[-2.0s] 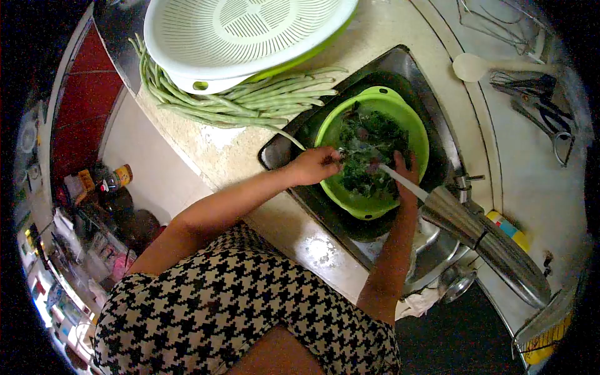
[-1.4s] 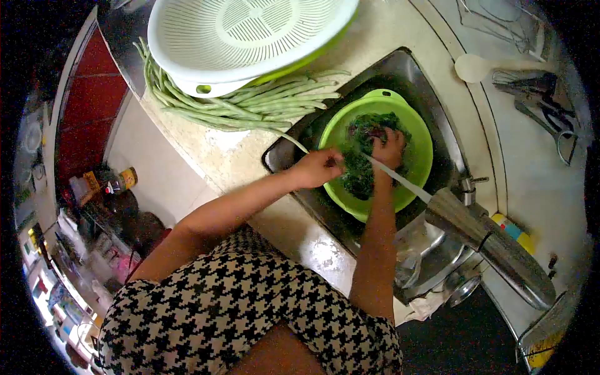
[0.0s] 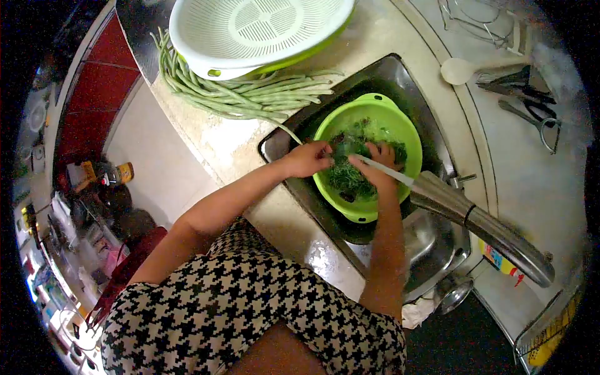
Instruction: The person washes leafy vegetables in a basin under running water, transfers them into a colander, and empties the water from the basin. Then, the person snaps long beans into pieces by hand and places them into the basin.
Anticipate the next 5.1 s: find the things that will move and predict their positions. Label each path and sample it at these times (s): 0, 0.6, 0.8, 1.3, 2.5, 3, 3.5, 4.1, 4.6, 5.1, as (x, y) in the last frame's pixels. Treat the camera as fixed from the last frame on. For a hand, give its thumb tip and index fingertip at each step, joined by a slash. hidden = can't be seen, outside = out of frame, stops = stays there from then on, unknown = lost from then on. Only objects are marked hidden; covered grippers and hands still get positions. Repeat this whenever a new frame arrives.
bunch of green and purple leafy vegetables: (362, 166) (361, 161) (374, 159) (371, 165) (268, 18) (268, 18) (268, 18) (268, 18) (268, 18) (278, 18)
left hand: (331, 163)/(327, 153) (344, 151)/(340, 154) (364, 126)/(378, 147) (371, 146)/(381, 154) outside (341, 137)/(354, 125) (347, 159)/(355, 145) (354, 158)/(352, 162) (361, 126)/(360, 133) (279, 12)/outside
right hand: (352, 167)/(367, 144) (368, 163)/(389, 147) (373, 173)/(399, 149) (371, 170)/(393, 175) outside (363, 182)/(373, 180) (365, 169)/(372, 160) (332, 173)/(350, 162) (360, 134)/(371, 130) (324, 169)/(332, 165)

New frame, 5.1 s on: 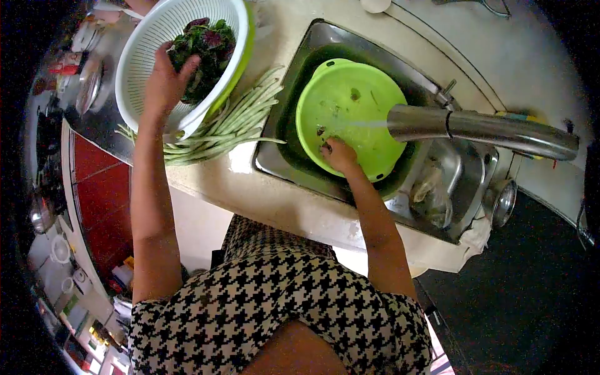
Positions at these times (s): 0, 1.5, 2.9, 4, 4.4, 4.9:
left hand: (195, 58)/(175, 47) (200, 125)/(203, 117) (162, 156)/(164, 152) (204, 81)/(191, 38) (316, 157)/(295, 132) (294, 123)/(294, 119)
right hand: (322, 150)/(328, 143) (311, 124)/(318, 122) (311, 118)/(318, 123) (358, 140)/(374, 131) (392, 121)/(408, 110) (412, 126)/(423, 119)

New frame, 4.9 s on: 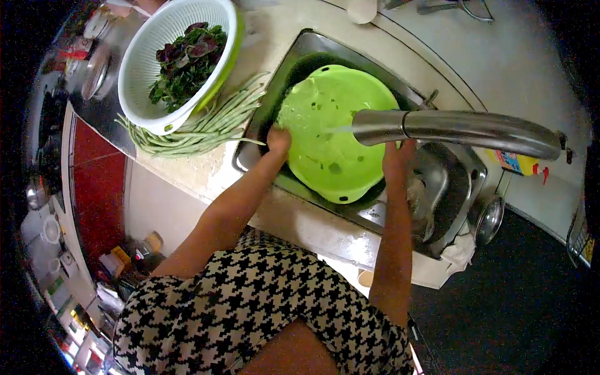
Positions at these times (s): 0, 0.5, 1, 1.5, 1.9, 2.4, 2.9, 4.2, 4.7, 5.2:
green plastic basin with handles: (337, 133) (356, 170) (348, 149) (355, 230) stops
white plastic colander: (179, 64) (179, 64) (179, 64) (179, 64) (175, 64) (181, 85) (287, 139) (284, 79) (291, 88) (306, 100)
bunch of green and purple leafy vegetables: (187, 66) (187, 66) (187, 66) (187, 66) (187, 66) (178, 91) (266, 141) (346, 193) stops
left hand: (283, 129)/(284, 126) (335, 148)/(330, 140) (320, 150)/(305, 130) (252, 182)/(257, 163) (131, 112)/(127, 117) (123, 180)/(130, 155) (234, 206)/(234, 179) (236, 156)/(204, 107) (238, 161)/(211, 111) (241, 174)/(221, 121)
right hand: (391, 136)/(404, 128) (367, 143)/(395, 144) (395, 163)/(416, 151) (278, 133)/(284, 129) (207, 66)/(241, 45) (250, 134)/(279, 107) (258, 175)/(276, 124) (412, 107)/(424, 106) (417, 103)/(419, 100) (271, 104)/(277, 94)

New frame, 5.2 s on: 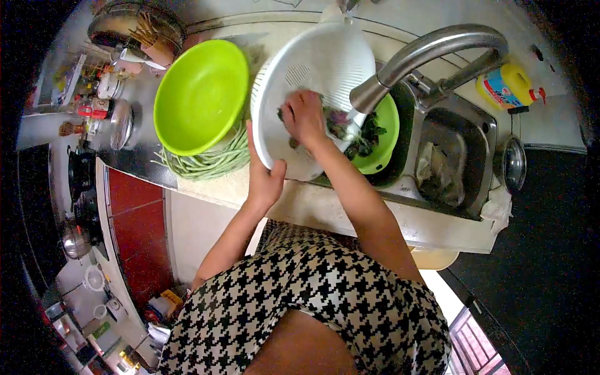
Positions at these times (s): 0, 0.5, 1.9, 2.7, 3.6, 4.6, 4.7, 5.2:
white plastic colander: (313, 98) (300, 82) (194, 98) (201, 96) stops
bunch of green and purple leafy vegetables: (364, 136) (364, 136) (335, 123) (333, 119) (345, 126) stops
left hand: (277, 165)/(251, 128) (268, 145)/(237, 106) (156, 144)/(164, 142) (221, 177)/(215, 173) (300, 167)/(300, 161) (323, 142)/(326, 139) (324, 146)/(327, 143) (328, 153)/(329, 152)
right hand: (287, 110)/(290, 101) (315, 107)/(317, 96) (340, 137)/(340, 124) (324, 138)/(322, 123) (326, 131)/(331, 129) (348, 152)/(343, 134) (348, 150)/(346, 133) (336, 153)/(339, 149)

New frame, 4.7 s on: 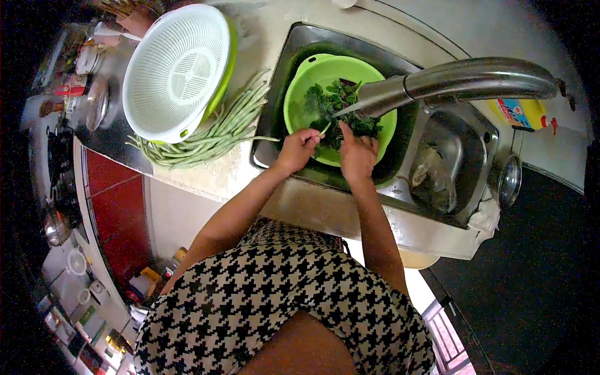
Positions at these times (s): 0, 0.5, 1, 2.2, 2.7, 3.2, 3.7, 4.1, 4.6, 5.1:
left hand: (316, 139)/(320, 135) (320, 147)/(321, 146) (304, 140)/(305, 140) (310, 135)/(311, 138) (309, 135)/(310, 138) (308, 134)/(306, 133) (323, 135)/(322, 140) stops
right hand: (342, 145)/(342, 127) (329, 149)/(333, 144) (308, 105)/(318, 103) (317, 140)/(316, 138) (333, 116)/(337, 118) (337, 125)/(341, 122) (328, 149)/(330, 145) (331, 139)/(330, 136) (347, 128)/(345, 131) (339, 114)/(339, 115)

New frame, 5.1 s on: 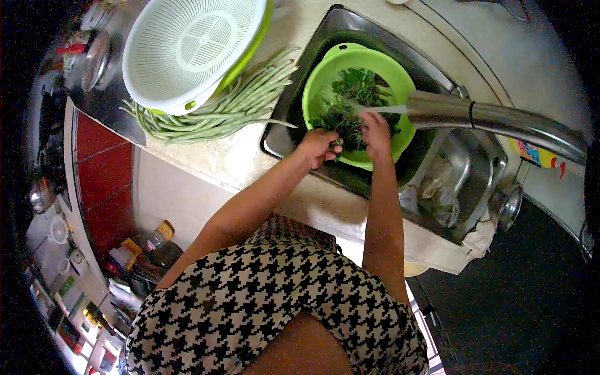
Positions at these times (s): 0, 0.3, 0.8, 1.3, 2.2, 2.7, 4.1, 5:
bunch of green and purple leafy vegetables: (356, 108) (359, 109) (359, 109) (359, 109) (354, 110) (345, 102) (346, 107) (351, 114)
left hand: (335, 134)/(338, 134) (342, 133)/(345, 139) (342, 130)/(345, 136) (362, 142)/(361, 148) (327, 96)/(326, 105) (322, 74)/(328, 79) (316, 112)/(318, 117) (315, 99)/(324, 105)
right hand: (364, 111)/(362, 112) (365, 137)/(361, 136) (349, 139)/(350, 138) (378, 163)/(381, 164) (459, 193)/(461, 188) (358, 129)/(357, 128) (363, 122)/(359, 123) (380, 116)/(378, 113)

